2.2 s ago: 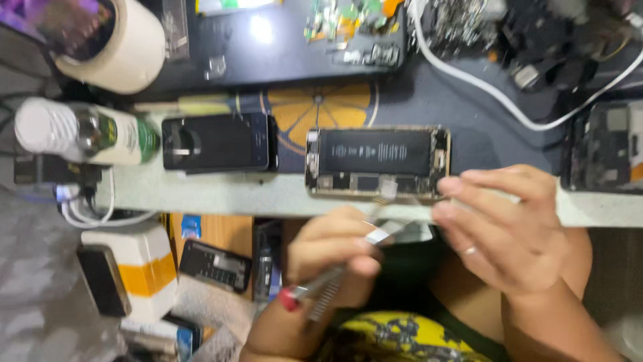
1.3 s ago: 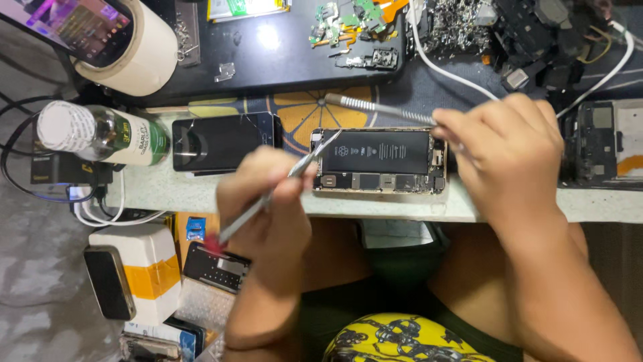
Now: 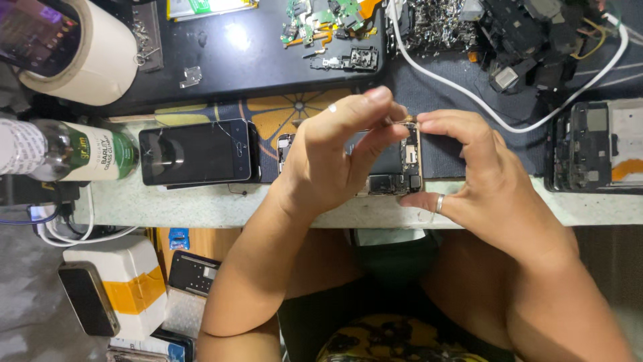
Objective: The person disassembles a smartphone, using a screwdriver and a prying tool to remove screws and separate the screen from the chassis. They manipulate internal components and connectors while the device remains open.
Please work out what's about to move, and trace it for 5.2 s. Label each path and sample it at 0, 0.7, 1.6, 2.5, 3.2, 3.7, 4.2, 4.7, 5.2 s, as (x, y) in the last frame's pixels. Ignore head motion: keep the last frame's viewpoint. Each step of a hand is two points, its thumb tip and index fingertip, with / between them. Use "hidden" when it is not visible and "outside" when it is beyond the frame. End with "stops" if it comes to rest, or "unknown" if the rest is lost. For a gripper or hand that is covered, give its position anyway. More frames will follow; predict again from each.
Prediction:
precision screwdriver with red cap: (393, 114) (405, 106) (417, 106) (418, 110) (414, 112) (411, 112) (406, 106) stops
left hand: (403, 127)/(381, 83) (410, 122)/(404, 88) (417, 125)/(415, 94) (420, 122)/(423, 90) (411, 118)/(415, 89) (411, 126)/(408, 87) (410, 121)/(399, 75) (409, 119)/(399, 79) (407, 121)/(395, 81)
right hand: (409, 200)/(429, 124) (409, 202)/(429, 125) (408, 201)/(433, 127) (411, 201)/(433, 128) (413, 200)/(430, 124) (409, 194)/(427, 128) (414, 175)/(424, 128) stops

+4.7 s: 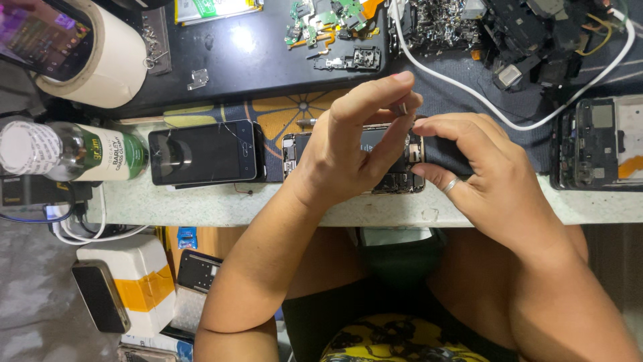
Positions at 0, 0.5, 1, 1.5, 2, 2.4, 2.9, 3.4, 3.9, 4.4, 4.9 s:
precision screwdriver with red cap: (403, 107) (403, 108) (398, 109) (408, 116) (410, 115) (421, 114) (416, 112) (415, 111) (417, 111) stops
left hand: (409, 117)/(395, 77) (407, 119)/(392, 79) (405, 125)/(377, 76) (414, 132)/(402, 87) (416, 134)/(409, 90) (424, 133)/(429, 91) (423, 127)/(423, 81) (419, 125)/(419, 80) (418, 126)/(424, 82) (419, 128)/(421, 88) (414, 133)/(418, 101)
right hand: (414, 172)/(422, 127) (415, 170)/(423, 129) (414, 155)/(421, 133) (420, 149)/(425, 134) stops

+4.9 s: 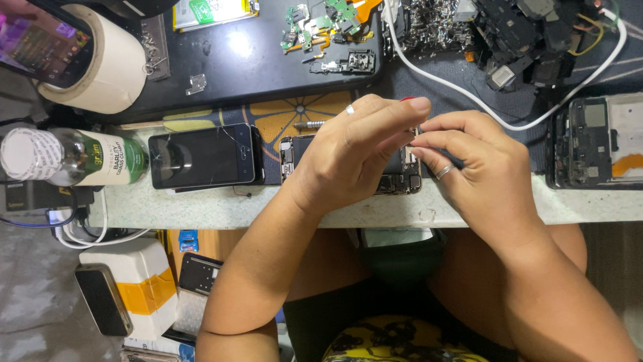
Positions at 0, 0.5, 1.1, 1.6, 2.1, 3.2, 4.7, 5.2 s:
precision screwdriver with red cap: (412, 119) (416, 122) (414, 128) (414, 125) (399, 115) (353, 119) (349, 100) (350, 101)
metal prying knife with ribbed handle: (309, 125) (309, 125) (309, 125) (309, 125) (309, 125) (309, 125) (309, 125) (364, 130)
left hand: (408, 137)/(408, 106) (408, 137)/(416, 107) (416, 138)/(408, 99) (411, 129)/(414, 100) (406, 130)/(392, 81) (363, 125)/(309, 79) (342, 128)/(350, 116) (353, 126)/(357, 110)
right hand: (414, 153)/(420, 137) (415, 152)/(421, 137) (417, 152)/(421, 138) (416, 153)/(419, 137) (415, 153)/(420, 138) (427, 145)/(431, 135) stops

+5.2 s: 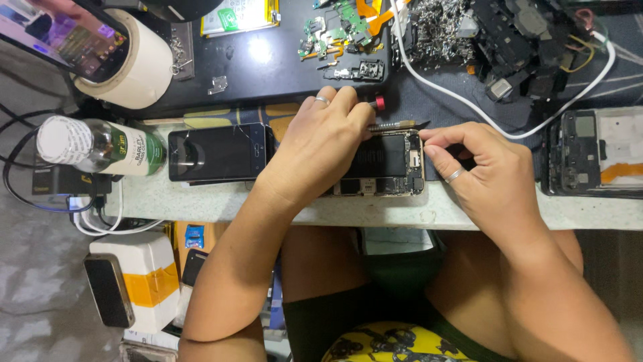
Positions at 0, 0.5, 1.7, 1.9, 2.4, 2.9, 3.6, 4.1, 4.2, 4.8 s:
precision screwdriver with red cap: (362, 107) (340, 126) stops
metal prying knife with ribbed handle: (376, 127) (344, 164) (383, 206) (382, 205) (379, 199) (375, 196) stops
left hand: (363, 130)/(367, 115) (335, 184)/(342, 172) (391, 196)/(391, 183) (394, 195)/(391, 183) (393, 188)/(382, 180) (390, 188)/(379, 178) (393, 191)/(380, 178) (392, 187)/(381, 174) (391, 186)/(380, 174) (387, 185)/(377, 178)
right hand: (430, 150)/(434, 141) (432, 151)/(435, 142) (428, 149)/(431, 139) (427, 149)/(431, 139) (427, 149)/(431, 139) (427, 150)/(431, 139) (425, 152)/(429, 140) (420, 151)/(424, 140) (420, 151)/(424, 140) (415, 151)/(419, 144)

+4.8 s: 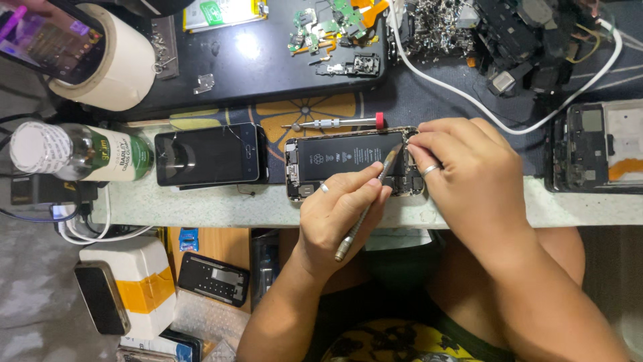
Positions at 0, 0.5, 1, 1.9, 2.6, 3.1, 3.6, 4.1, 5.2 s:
metal prying knife with ribbed handle: (370, 202) (364, 201) (363, 202) (365, 200) (365, 199) (365, 199) (367, 197) (369, 196) (353, 217)
left hand: (386, 185)/(376, 179) (381, 185)/(369, 180) (381, 186)/(369, 182) (385, 186)/(374, 178) (386, 184)/(374, 178) (387, 184)/(375, 176) (387, 182)/(375, 176) (389, 183)/(378, 175) (374, 195)/(356, 198)
right hand: (414, 149)/(419, 140) (407, 149)/(411, 141) (411, 142)/(418, 140) (416, 145)/(417, 133) (414, 146)/(416, 134) (415, 146)/(415, 135) (413, 148)/(415, 135) (413, 148)/(415, 141) (233, 65)/(244, 60)

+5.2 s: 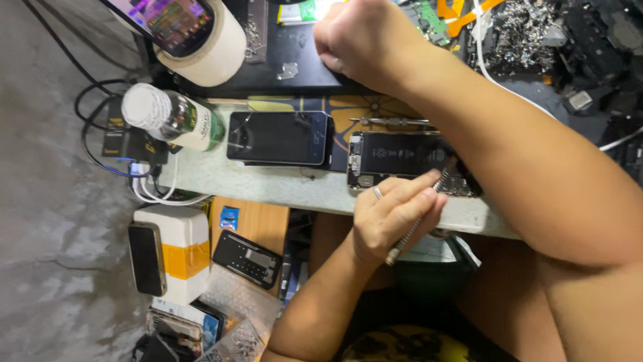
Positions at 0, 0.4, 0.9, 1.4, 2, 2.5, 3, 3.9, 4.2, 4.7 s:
right hand: (323, 53)/(334, 50) (318, 49)/(314, 49) (314, 51)/(316, 45) (313, 54)/(313, 47) (314, 51)/(312, 45) (319, 46)/(317, 41) (317, 44)/(320, 43) (335, 53)/(331, 54) (332, 50)/(328, 54) (332, 45)/(330, 38)

